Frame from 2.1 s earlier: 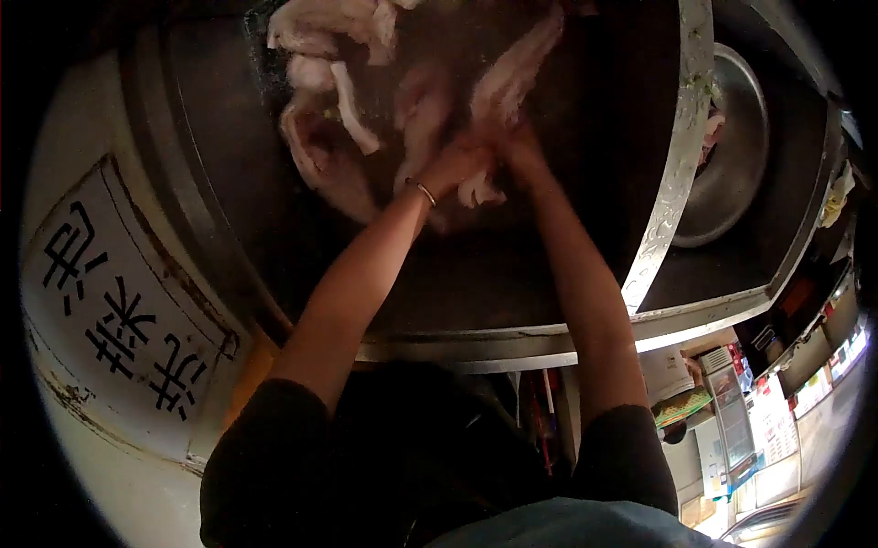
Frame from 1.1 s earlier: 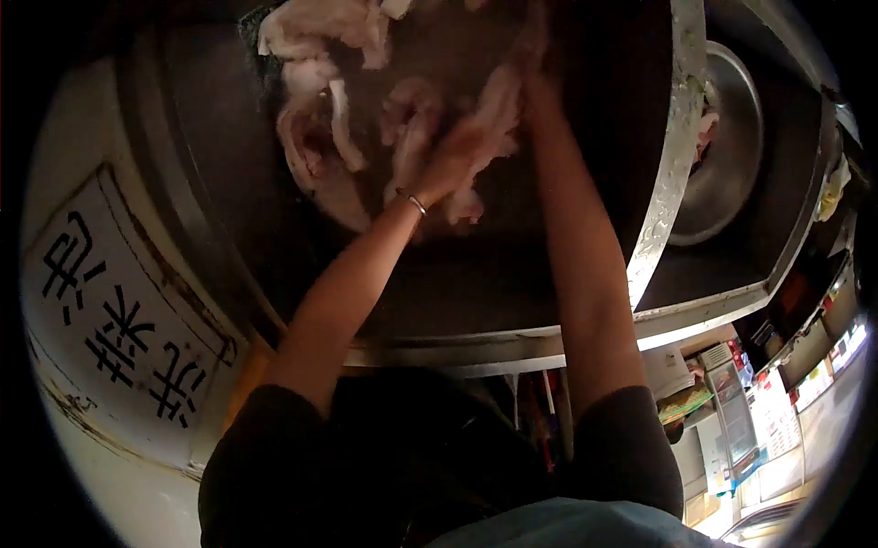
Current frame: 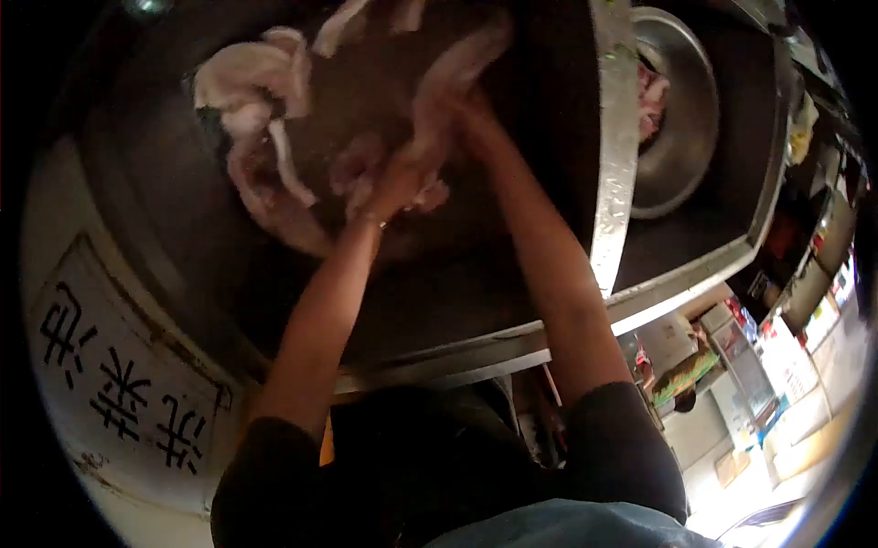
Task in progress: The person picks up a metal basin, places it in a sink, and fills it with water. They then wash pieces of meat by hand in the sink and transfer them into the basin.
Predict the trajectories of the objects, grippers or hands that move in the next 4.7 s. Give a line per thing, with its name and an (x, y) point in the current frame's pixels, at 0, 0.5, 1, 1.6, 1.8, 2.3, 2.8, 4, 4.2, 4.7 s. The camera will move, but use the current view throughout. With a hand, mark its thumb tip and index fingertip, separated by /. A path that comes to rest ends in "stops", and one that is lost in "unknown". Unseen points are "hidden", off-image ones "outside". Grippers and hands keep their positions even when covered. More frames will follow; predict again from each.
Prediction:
long pork belly strip: (439, 103) (447, 98) (449, 85) (437, 85) (442, 93) (475, 94) (470, 92) (482, 73) (468, 81) (554, 100)
left hand: (431, 157)/(433, 163) (438, 166)/(440, 170) (409, 149)/(412, 139) (420, 127)/(422, 134) (413, 152)/(426, 154) (433, 156)/(444, 163) (425, 146)/(438, 155) (453, 132)/(454, 113) (435, 155)/(442, 139) (405, 195)/(403, 192)
right hand: (448, 84)/(443, 78) (452, 61)/(445, 62) (444, 79)/(442, 84) (414, 104)/(415, 99) (423, 94)/(423, 86) (457, 97)/(450, 94) (434, 115)/(430, 107) (444, 126)/(446, 125) (447, 113)/(448, 114) (567, 154)/(579, 128)

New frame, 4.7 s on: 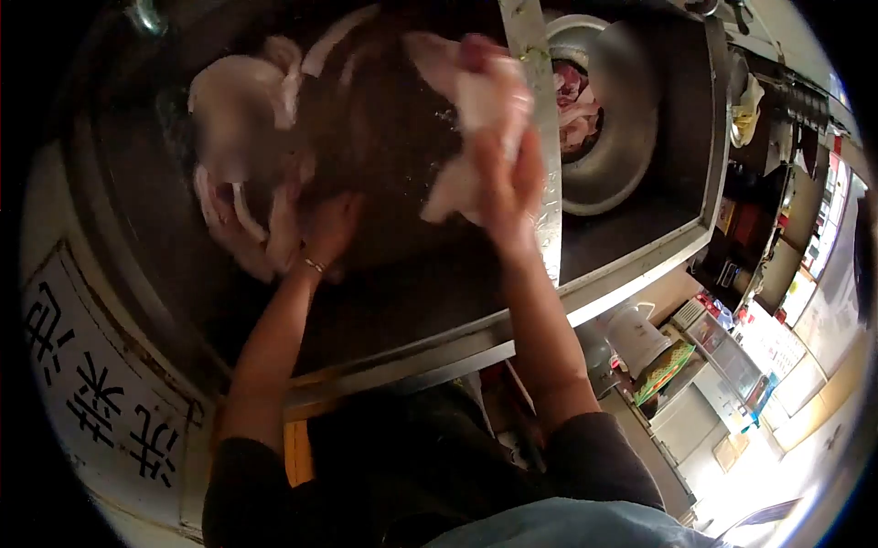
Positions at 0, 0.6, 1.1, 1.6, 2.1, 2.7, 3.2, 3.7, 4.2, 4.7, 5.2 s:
long pork belly strip: (487, 110) (760, 219) (768, 197) (600, 122) stops
long pork belly strip: (287, 212) (308, 249) (325, 256) (343, 223) (378, 185) (374, 178) (371, 167) (358, 142) (355, 156) (358, 173) (358, 184)
left hand: (356, 208)/(354, 207) (295, 201)/(275, 176) (305, 212)/(289, 194) (359, 228)/(344, 210) (386, 203)/(379, 188) (372, 214)/(369, 199) (364, 215)/(365, 212) (364, 147)/(376, 154) (363, 157)/(374, 157) (363, 165)/(374, 180) (358, 178)/(368, 169)
right hand: (482, 141)/(494, 120) (827, 318)/(846, 321) (819, 265)/(832, 248) (632, 202)/(631, 181) (375, 144)/(366, 137) (390, 106)/(380, 108) (386, 84)/(380, 89) (369, 124)/(366, 118) (366, 129)/(373, 122) (352, 121)/(362, 109) (355, 130)/(358, 130)

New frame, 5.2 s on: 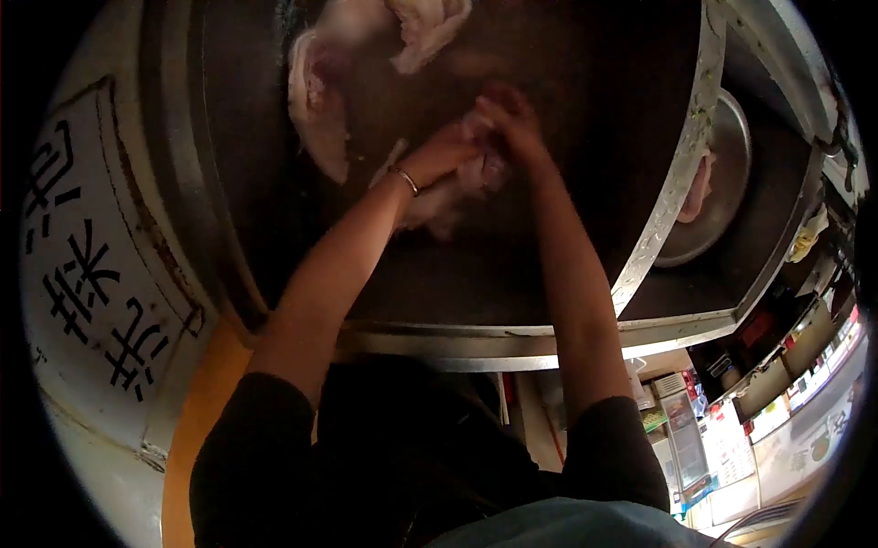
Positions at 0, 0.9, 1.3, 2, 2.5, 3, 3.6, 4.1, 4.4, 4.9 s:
long pork belly strip: (480, 148) (511, 105) (510, 92) (509, 92) (504, 110) (500, 116) (519, 95) (515, 109) (510, 108) (817, 220)
left hand: (486, 142)/(494, 137) (498, 141)/(497, 153) (492, 156)/(485, 168) (468, 149)/(473, 143) (474, 166)/(470, 158) (478, 170)/(474, 172) (484, 167)/(485, 159) (408, 111)/(413, 113) (443, 122)/(437, 110) (396, 126)/(388, 109)
right hand: (497, 93)/(495, 93) (567, 49)/(555, 47) (548, 38)/(537, 36) (550, 51)/(536, 50) (531, 57)/(533, 48) (518, 85)/(514, 82) (503, 87)/(498, 88) (503, 108)/(494, 111) (471, 142)/(468, 133) (814, 381)/(836, 334)

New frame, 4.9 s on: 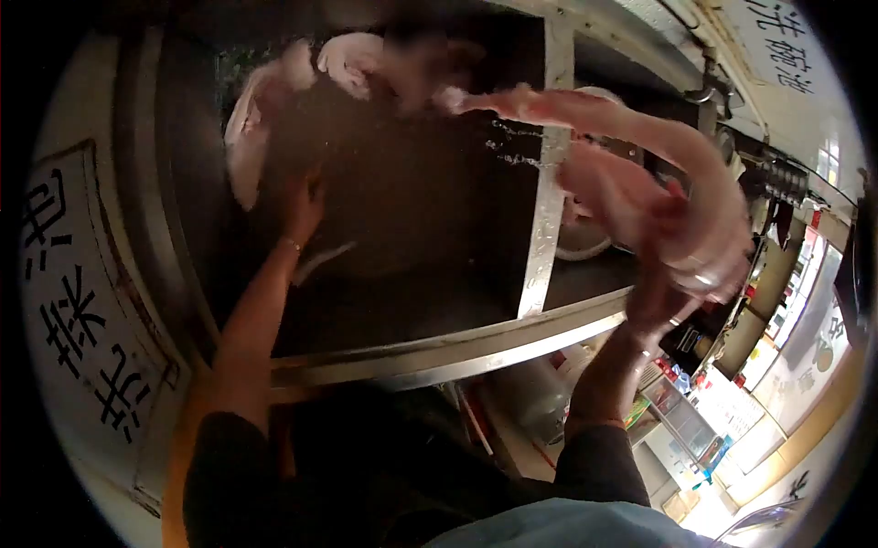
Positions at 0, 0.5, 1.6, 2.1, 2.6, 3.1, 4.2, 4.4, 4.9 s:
long pork belly strip: (672, 148) (779, 254) hidden (587, 173) (587, 173) (587, 173) (587, 173) (587, 173) hidden
short thin pork strip: (321, 259) (332, 271) (400, 201) (398, 166) (408, 177) (402, 155) (410, 195) (396, 178) (406, 184)
left hand: (323, 185)/(315, 172) (347, 264)/(343, 247) (405, 209)/(406, 208) (395, 184)/(402, 177) (393, 187)/(392, 186) (328, 173)/(327, 162) (416, 199)/(412, 196) (385, 175)/(397, 198) (401, 187)/(409, 185)
right hand: (698, 247)/(709, 209) (834, 326)/(835, 310) (397, 167)/(402, 156) (385, 168)/(383, 165) (426, 144)/(422, 140) (421, 179)/(419, 176) (416, 174)/(420, 162) (417, 155)/(417, 150) (409, 160)/(416, 159)

